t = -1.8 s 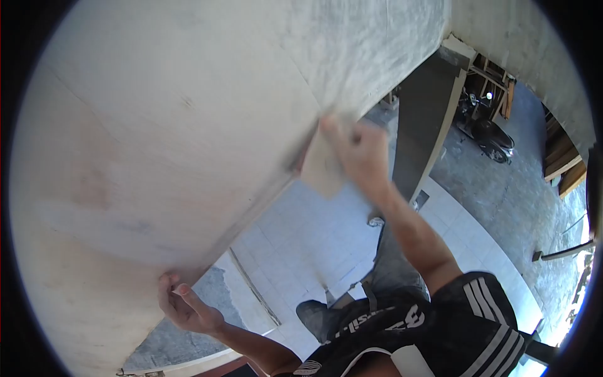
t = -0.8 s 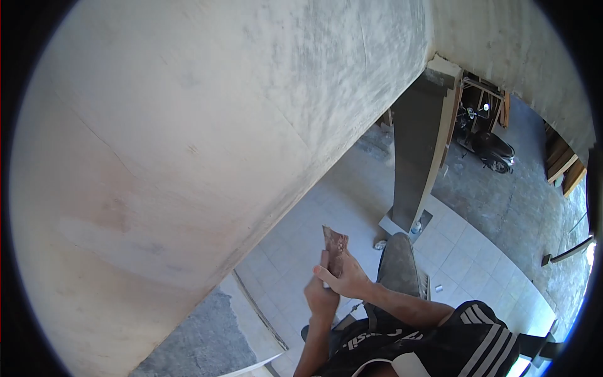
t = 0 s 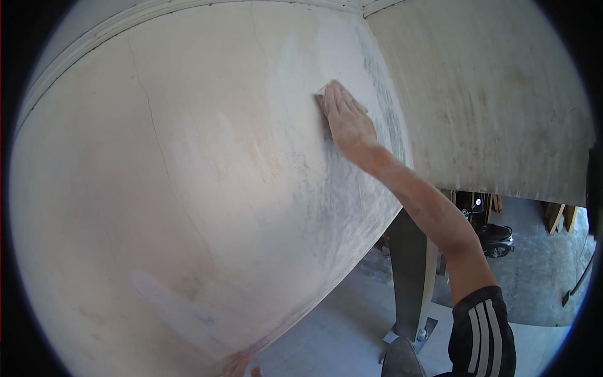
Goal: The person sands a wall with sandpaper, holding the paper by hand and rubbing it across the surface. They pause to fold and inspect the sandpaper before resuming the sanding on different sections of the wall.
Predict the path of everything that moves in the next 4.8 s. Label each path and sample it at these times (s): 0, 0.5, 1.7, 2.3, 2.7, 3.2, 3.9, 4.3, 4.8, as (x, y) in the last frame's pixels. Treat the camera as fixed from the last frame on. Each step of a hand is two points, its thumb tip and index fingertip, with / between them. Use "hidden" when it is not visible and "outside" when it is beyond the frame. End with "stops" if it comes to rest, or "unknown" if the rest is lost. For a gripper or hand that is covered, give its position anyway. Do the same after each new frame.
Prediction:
folded reddish-brown sandpaper: (334, 102) (335, 161) (329, 208) (330, 197) (324, 208) (333, 169) (330, 172) (328, 173) (335, 147)
left hand: (251, 367)/(245, 358) (225, 369)/(216, 363) (221, 370)/(222, 367) (222, 370)/(221, 366) (221, 372)/(213, 365) (218, 373)/(206, 365) (221, 373)/(211, 366) (221, 372)/(212, 365) (214, 373)/(206, 365)
right hand: (337, 112)/(332, 84) (329, 155)/(329, 128) (315, 210)/(323, 183) (316, 202)/(325, 176) (318, 214)/(316, 187) (324, 179)/(328, 150) (321, 178)/(323, 149) (321, 178)/(322, 150) (327, 162)/(325, 131)

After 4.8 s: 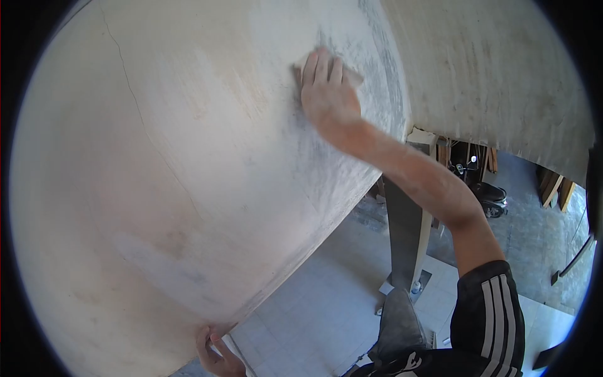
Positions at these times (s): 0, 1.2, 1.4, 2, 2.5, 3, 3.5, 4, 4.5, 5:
folded reddish-brown sandpaper: (326, 77) (321, 61) (308, 89) (308, 115) (330, 93) (322, 43) (295, 70) (305, 67) (330, 47) (346, 72)
left hand: (211, 337)/(203, 330) (217, 338)/(211, 332) (218, 337)/(213, 331) (221, 339)/(218, 335) (223, 340)/(220, 335) (221, 337)/(219, 333) (223, 341)/(218, 336) (222, 344)/(217, 339) (224, 345)/(216, 338) (217, 339)/(208, 333)
right hand: (317, 94)/(314, 60) (327, 94)/(323, 64) (313, 104)/(308, 75) (322, 128)/(296, 102) (328, 96)/(324, 66) (314, 51)/(309, 23) (293, 82)/(281, 52) (294, 83)/(289, 52) (318, 61)/(317, 33) (342, 76)/(342, 51)

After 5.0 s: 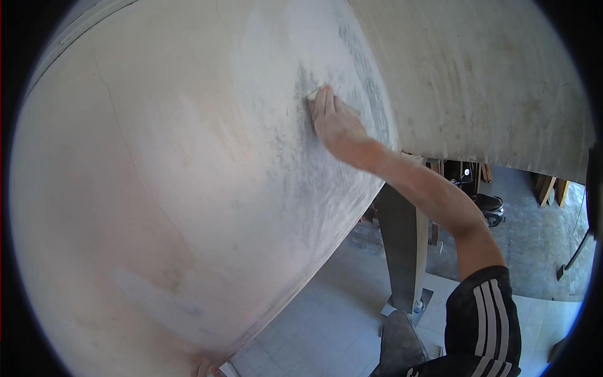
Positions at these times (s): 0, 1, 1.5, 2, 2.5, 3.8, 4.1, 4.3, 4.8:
folded reddish-brown sandpaper: (328, 107) (365, 126) (353, 81) (341, 69) (324, 127) (332, 270) (344, 318) (344, 328) (338, 344)
left hand: (215, 368)/(206, 362) (263, 358)/(202, 354) (261, 359)/(205, 351) (263, 358)/(205, 350) (261, 361)/(209, 349) (263, 373)/(217, 358) (258, 374)/(217, 360) (256, 373)/(216, 359) (255, 367)/(213, 357)
right hand: (325, 111)/(323, 86) (360, 131)/(361, 112) (347, 79)/(349, 63) (340, 73)/(344, 56) (327, 134)/(312, 109) (341, 287)/(326, 268) (344, 328)/(340, 317) (344, 337)/(340, 331) (340, 353)/(335, 346)

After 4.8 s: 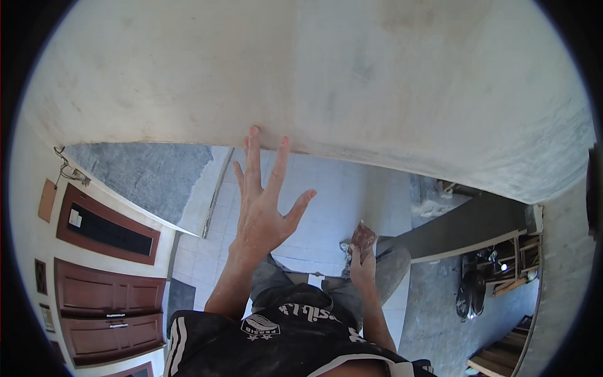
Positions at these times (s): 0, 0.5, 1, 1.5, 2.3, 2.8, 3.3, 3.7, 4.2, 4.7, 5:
folded reddish-brown sandpaper: (363, 239) (343, 236) (335, 239) (335, 235) (321, 233) (323, 236) (342, 240) (354, 251) (541, 205) hidden hidden
left hand: (310, 193)/(286, 140) (332, 232)/(322, 210) (329, 240)/(328, 231) (323, 232)/(325, 225) (316, 234)/(316, 226) (320, 235)/(316, 232) (331, 240)/(332, 232) (347, 244)/(352, 235) unknown
right hand: (355, 248)/(357, 237) (348, 237)/(341, 234) (346, 242)/(344, 235) (355, 239)/(365, 226) (326, 243)/(345, 228) (327, 261)/(337, 252) (366, 248)/(343, 244) (379, 247)/(350, 239) (539, 203)/(544, 197) unknown

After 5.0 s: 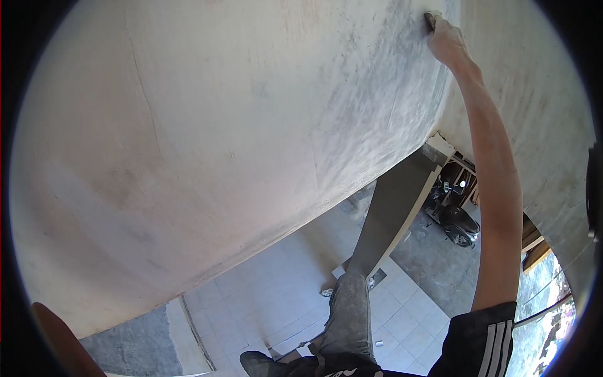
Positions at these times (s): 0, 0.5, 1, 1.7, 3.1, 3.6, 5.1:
folded reddish-brown sandpaper: (433, 23) (433, 32) (424, 31) (426, 36) (428, 78) (443, 43) (434, 31)
right hand: (438, 27)/(431, 13) (437, 25)/(432, 18) (414, 40)/(416, 35) (435, 48)/(442, 24) (428, 82)/(439, 74) (437, 56)/(447, 44) (437, 45)/(443, 29)

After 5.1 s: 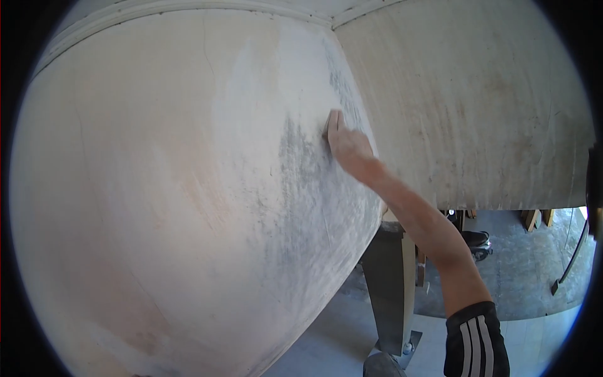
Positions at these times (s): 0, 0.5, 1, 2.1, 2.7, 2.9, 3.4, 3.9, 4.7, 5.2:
folded reddish-brown sandpaper: (333, 127) (338, 120) (336, 127) (314, 184) (321, 271) (331, 356) outside outside outside (357, 246)
right hand: (341, 140)/(340, 119) (343, 132)/(345, 110) (345, 145)/(345, 119) (330, 198)/(323, 158) (333, 282)/(318, 252) (331, 364)/(324, 349) outside outside outside (363, 258)/(351, 231)

